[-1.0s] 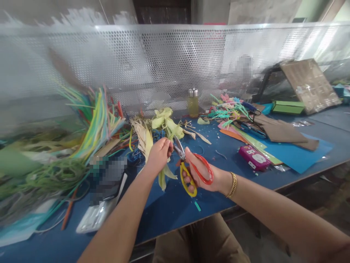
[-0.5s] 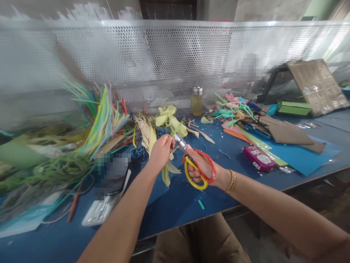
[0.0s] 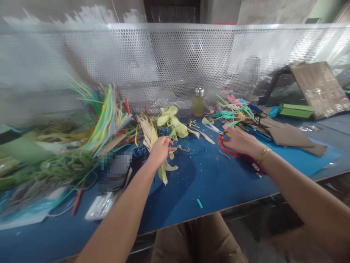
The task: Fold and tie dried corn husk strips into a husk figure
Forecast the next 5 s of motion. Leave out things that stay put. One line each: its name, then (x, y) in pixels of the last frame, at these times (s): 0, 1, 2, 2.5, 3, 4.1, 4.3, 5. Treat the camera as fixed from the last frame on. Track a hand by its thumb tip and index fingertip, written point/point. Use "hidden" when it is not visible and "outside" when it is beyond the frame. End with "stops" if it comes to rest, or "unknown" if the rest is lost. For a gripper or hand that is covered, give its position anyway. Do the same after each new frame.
pale green corn husk bundle: (166, 167) (159, 155) (166, 169) (165, 173) (169, 169) (168, 163) (167, 166) hidden
thin blue string: (198, 148) (188, 147) (181, 140) (186, 137) (177, 141) (177, 138) (175, 144) (176, 145)
left hand: (170, 140)/(171, 144) (156, 134)/(157, 136) (180, 140)/(181, 148) (185, 148)/(183, 157) (173, 137)/(174, 144) (170, 135)/(172, 142) (173, 141)/(175, 146) (174, 141)/(174, 147)
right hand: (220, 142)/(224, 135) (187, 141)/(187, 144) (182, 138)/(185, 140) (187, 135)/(188, 137) (182, 144)/(183, 148) (184, 143)/(184, 146) (180, 150)/(180, 155) (180, 150)/(180, 155)

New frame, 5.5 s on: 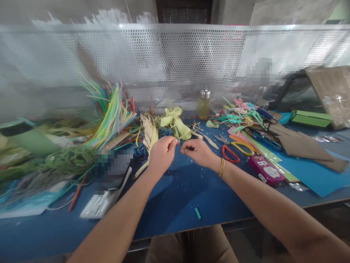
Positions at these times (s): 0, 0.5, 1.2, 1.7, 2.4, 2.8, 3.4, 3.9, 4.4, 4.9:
pale green corn husk bundle: hidden (193, 140) (195, 145) (192, 149) (176, 169) (175, 172) (180, 175) (179, 178) (200, 174) (199, 175)
left hand: (176, 142)/(178, 148) (181, 144)/(183, 151) (183, 147)/(185, 154) (185, 152)/(186, 158) (186, 143)/(187, 149) (186, 145)/(187, 152) (185, 152)/(187, 146) (183, 148)/(182, 150) (180, 144)/(178, 140) (179, 156)/(181, 152)
right hand: (183, 150)/(183, 154) (186, 147)/(188, 151) (187, 146)/(189, 150) (188, 146)/(190, 150) (184, 141)/(186, 147) (183, 144)/(185, 149) (188, 145)/(191, 148) (184, 149)/(188, 151) (180, 150)/(184, 151) (179, 150)/(183, 151)

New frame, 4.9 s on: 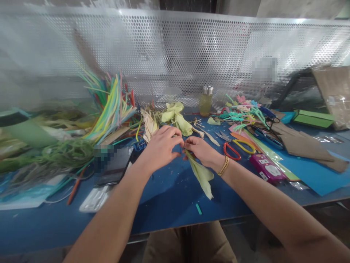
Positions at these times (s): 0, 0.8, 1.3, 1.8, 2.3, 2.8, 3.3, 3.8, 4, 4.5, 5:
pale green corn husk bundle: (200, 172) (199, 171) (194, 168) (193, 168) (193, 175) (190, 179) (190, 180) (192, 180) (195, 176) (187, 174) (183, 177)
thin blue string: (183, 147) (174, 152) (183, 142) (183, 139) (183, 146) (183, 147) (184, 146) (184, 145) (184, 144) (185, 141) (185, 140)
left hand: (180, 152)/(182, 148) (176, 145)/(173, 147) (178, 137)/(177, 137) (178, 137)/(177, 139) (182, 141)/(181, 143) (183, 148)/(182, 149) (187, 146)/(183, 146) (184, 149)/(182, 148) (182, 146)/(183, 146) (180, 142)/(187, 142) (182, 141)/(185, 143)
right hand: (181, 146)/(185, 147) (176, 159)/(177, 159) (184, 137)/(186, 142) (186, 138)/(188, 141) (182, 147)/(184, 150) (184, 145)/(188, 148) (187, 145)/(185, 145) (187, 145)/(184, 146) (188, 146)/(183, 145) (184, 143)/(182, 142) (190, 142)/(188, 140)

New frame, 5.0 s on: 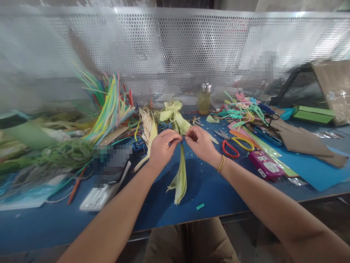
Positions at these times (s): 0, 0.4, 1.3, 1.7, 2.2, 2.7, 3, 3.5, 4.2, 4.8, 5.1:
pale green corn husk bundle: (181, 175) (180, 175) (180, 172) (174, 175) (172, 174) stops
left hand: (180, 139)/(182, 141) (180, 140)/(181, 141) (179, 141)/(176, 148) (181, 140)/(178, 147) (179, 136)/(176, 144) (184, 144)/(182, 141) (184, 143)/(182, 144) (184, 143)/(180, 141) stops

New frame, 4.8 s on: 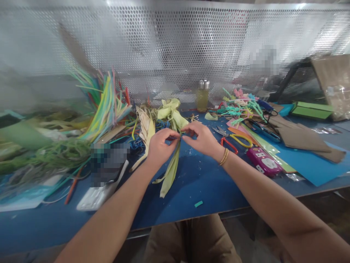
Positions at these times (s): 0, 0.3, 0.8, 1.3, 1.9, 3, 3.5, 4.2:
pale green corn husk bundle: (171, 169) (171, 170) (174, 165) (176, 172) (170, 171) (176, 140) (179, 139) (184, 129)
left hand: (178, 139)/(180, 138) (179, 138)/(179, 138) (176, 139)/(176, 142) (176, 132)/(172, 140) (175, 132)/(171, 139) (174, 130)/(175, 131) (181, 135)/(181, 139) (187, 144)/(185, 146)
right hand: (186, 138)/(183, 135) (182, 139)/(181, 138) (187, 132)/(192, 134) (184, 130)/(188, 135) (184, 131)/(188, 136) (183, 140)/(174, 141) (184, 128)/(182, 141) (184, 131)/(187, 131)

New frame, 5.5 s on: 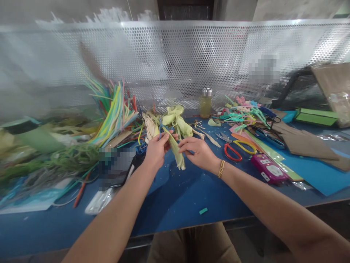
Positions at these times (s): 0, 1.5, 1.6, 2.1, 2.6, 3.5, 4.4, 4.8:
pale green corn husk bundle: (176, 149) (179, 136) (184, 139) (192, 140) (193, 136) (193, 137) (181, 132) (173, 140)
left hand: (172, 134)/(172, 133) (175, 136)/(164, 127) (173, 136)/(156, 119) (185, 153)/(185, 157) (192, 152)/(190, 153) (193, 153)/(192, 153) (185, 146)/(183, 140) (175, 141)/(174, 135)
right hand: (187, 151)/(179, 155) (190, 143)/(187, 146) (194, 141)/(190, 142) (200, 131)/(201, 118) (206, 125)/(207, 117) (206, 126)/(205, 127) (203, 133)/(202, 128) (180, 172)/(179, 176)

